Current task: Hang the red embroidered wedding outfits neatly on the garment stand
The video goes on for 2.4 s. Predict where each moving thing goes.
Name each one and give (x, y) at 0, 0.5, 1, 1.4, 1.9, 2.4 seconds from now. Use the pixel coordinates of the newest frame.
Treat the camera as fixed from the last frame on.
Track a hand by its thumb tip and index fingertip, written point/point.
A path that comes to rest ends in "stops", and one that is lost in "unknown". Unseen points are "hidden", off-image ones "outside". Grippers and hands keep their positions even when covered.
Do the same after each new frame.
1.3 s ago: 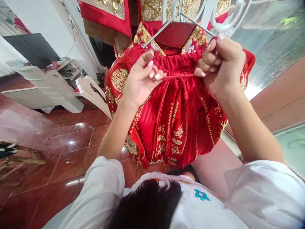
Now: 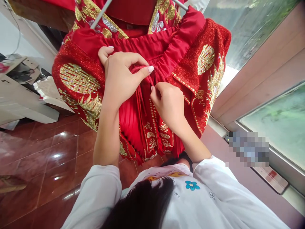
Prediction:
red skirt drawstring: (149, 75) (147, 73) (147, 69) (150, 69) (147, 68) (147, 69)
left hand: (155, 67)/(149, 68) (158, 60)/(143, 68) (145, 77)/(137, 61) (132, 77)/(125, 73) (128, 58)/(136, 66) unknown
right hand: (153, 87)/(154, 96) (162, 92)/(162, 94) (167, 85)/(165, 78) (181, 79)/(176, 85) (192, 27)/(170, 24) (179, 65)/(184, 54)

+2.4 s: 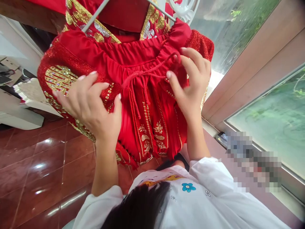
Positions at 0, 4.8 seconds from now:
right hand: (169, 71)/(173, 61) (16, 164)/(20, 153)

